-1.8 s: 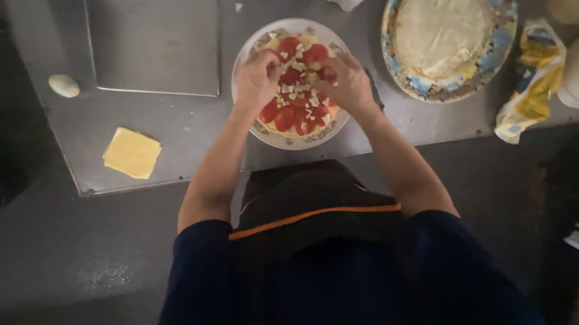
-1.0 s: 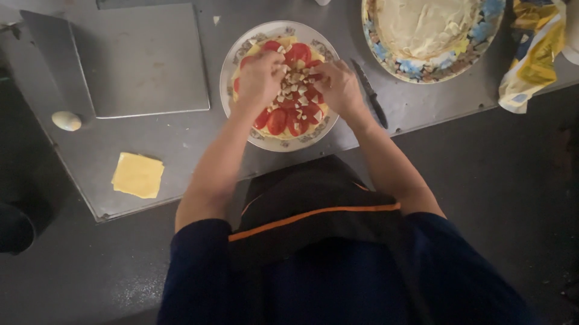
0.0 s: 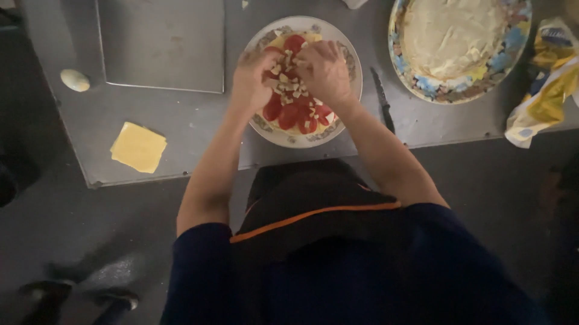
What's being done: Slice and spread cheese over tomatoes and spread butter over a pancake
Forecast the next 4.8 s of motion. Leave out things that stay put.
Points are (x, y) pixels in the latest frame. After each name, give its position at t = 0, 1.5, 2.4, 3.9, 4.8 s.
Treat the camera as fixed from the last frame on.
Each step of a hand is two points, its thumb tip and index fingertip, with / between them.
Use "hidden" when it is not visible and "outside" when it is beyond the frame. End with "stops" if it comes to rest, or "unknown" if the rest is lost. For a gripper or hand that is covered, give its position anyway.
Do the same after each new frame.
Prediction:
peeled boiled egg: (75, 80) (73, 80) (133, 136) (318, 111) (304, 121)
black-handled knife: (384, 102) hidden (388, 98) (330, 112) (326, 129)
left hand: (266, 76)/(279, 58) (69, 84)/(62, 84) (121, 131)/(124, 131) (288, 74)/(306, 94) (260, 92)/(295, 101)
right hand: (303, 62)/(302, 61) (341, 79)/(342, 72) (391, 118)/(397, 108) (348, 129)/(336, 116) (334, 140)/(317, 125)

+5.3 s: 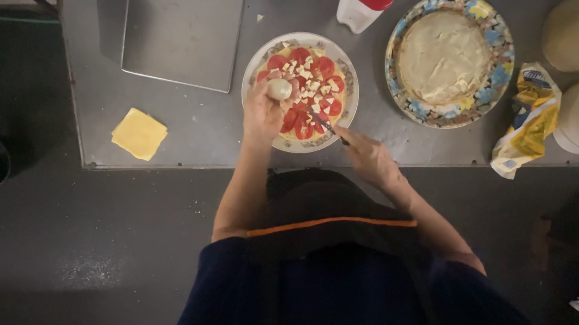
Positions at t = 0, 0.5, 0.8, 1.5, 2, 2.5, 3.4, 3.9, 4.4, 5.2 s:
peeled boiled egg: (280, 89) (278, 95) (277, 94) (280, 96) (273, 95) (293, 103) (289, 105) (290, 106) (260, 95) (245, 100)
black-handled knife: (329, 127) (296, 103) (294, 102) (298, 109) (322, 122) (311, 111) (386, 207) (318, 126) (292, 108) (268, 103)
left hand: (264, 76)/(277, 74) (257, 74)/(276, 83) (255, 74)/(275, 80) (251, 78)/(277, 82) (244, 80)/(270, 81) (273, 79)/(297, 86) (284, 94)/(293, 93) (289, 101)/(297, 87) (273, 110)/(262, 80) (244, 98)/(243, 82)
right hand: (346, 146)/(334, 129) (313, 123)/(301, 105) (307, 121)/(296, 103) (310, 124)/(296, 108) (324, 138)/(314, 119) (303, 109)/(304, 104) (381, 210)/(384, 208) (322, 150)/(325, 126) (303, 133)/(297, 109) (292, 128)/(276, 109)

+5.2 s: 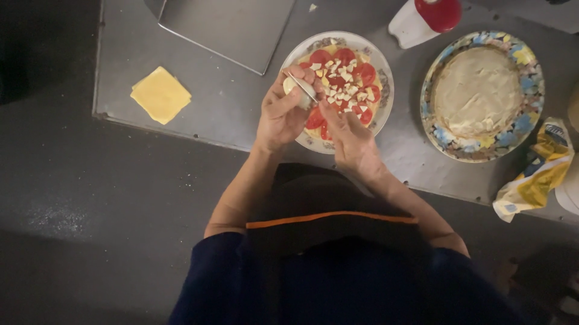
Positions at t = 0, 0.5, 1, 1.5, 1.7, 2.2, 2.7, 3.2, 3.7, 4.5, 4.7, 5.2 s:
peeled boiled egg: (299, 92) (307, 94) (307, 95) (304, 100) (307, 102) (310, 100) (326, 95) (332, 101) (333, 103) (336, 98) (333, 91) (331, 76)
black-handled knife: (317, 100) (323, 107) (323, 110) (317, 113) (322, 120) (345, 133) (349, 117) (344, 112) (342, 118) (342, 115) (344, 116) (360, 114)
left hand: (300, 90)/(301, 74) (306, 93)/(309, 75) (306, 92)/(307, 73) (303, 68)/(303, 73) (309, 71)/(308, 83) (306, 71)/(312, 80) (316, 72)/(350, 54) (331, 79)/(346, 84) (337, 80)/(343, 90) (342, 66)/(345, 77) (339, 60)/(343, 70) (327, 61)/(334, 58)
right hand: (333, 130)/(324, 108) (333, 131)/(324, 112) (332, 130)/(321, 111) (335, 144)/(320, 113) (343, 150)/(326, 121) (368, 164)/(345, 135) (354, 146)/(358, 122) (353, 141)/(353, 118) (353, 143)/(348, 120) (355, 142)/(346, 114) (358, 141)/(350, 119) (366, 136)/(364, 115)

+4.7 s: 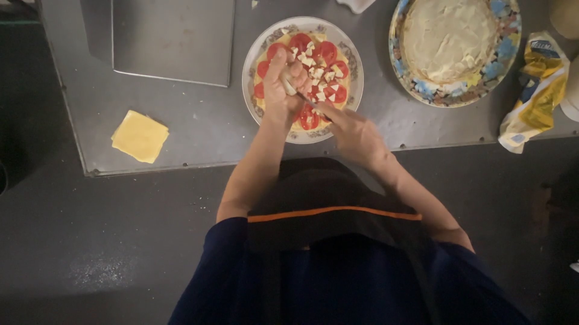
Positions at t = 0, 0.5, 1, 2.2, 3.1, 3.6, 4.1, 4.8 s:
peeled boiled egg: (289, 83) (287, 67) (287, 75) hidden (291, 84) (293, 91) stops
black-handled knife: (310, 103) (325, 95) (313, 89) (307, 78) (322, 93) (317, 99) (314, 102) (314, 103)
left hand: (283, 51)/(291, 59) (277, 54)/(284, 49) (278, 64)/(288, 55) (299, 65)/(305, 70) (294, 80)/(290, 70) (295, 83)/(292, 76) (299, 89)/(292, 78) (306, 95)/(293, 79)
right hand: (333, 123)/(317, 104) (338, 116)/(330, 95) (321, 106)/(317, 86) (307, 101)/(313, 84) (330, 117)/(323, 96) (329, 121)/(319, 101) (325, 124)/(318, 104) (327, 126)/(319, 107)

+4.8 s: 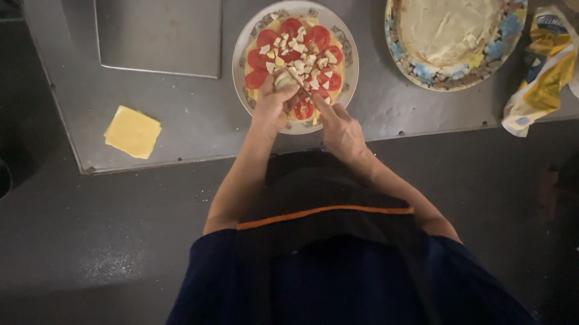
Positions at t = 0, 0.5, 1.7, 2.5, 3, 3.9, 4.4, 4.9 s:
left hand: (301, 84)/(288, 67) (298, 87)/(287, 71) (302, 86)/(293, 70) (298, 83)/(292, 69) (300, 83)/(292, 71) (299, 91)/(291, 71) (292, 92)/(290, 70) (295, 84)/(287, 64)

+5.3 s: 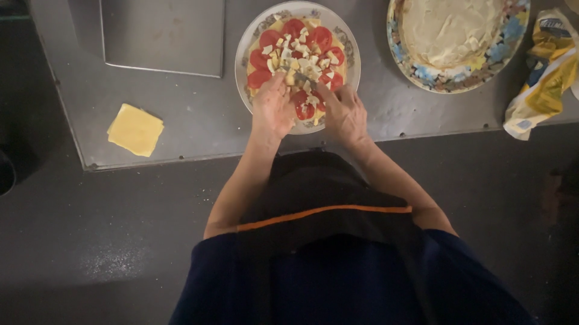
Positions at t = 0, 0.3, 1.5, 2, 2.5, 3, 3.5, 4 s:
black-handled knife: (313, 85) (319, 81) (392, 101) (373, 96) stops
left hand: (282, 73)/(290, 65) (304, 82)/(294, 64) (271, 70)/(273, 60) (270, 73)/(271, 59) (258, 64)/(258, 55) (264, 90)/(268, 81) (291, 124)/(282, 125) (292, 123)/(288, 123)
right hand: (327, 99)/(317, 85) (332, 94)/(325, 80) (393, 111)/(392, 100) (299, 84)/(296, 59) (274, 79)/(268, 66) (287, 95)/(283, 86) (304, 89)/(302, 82) (319, 90)/(315, 84)

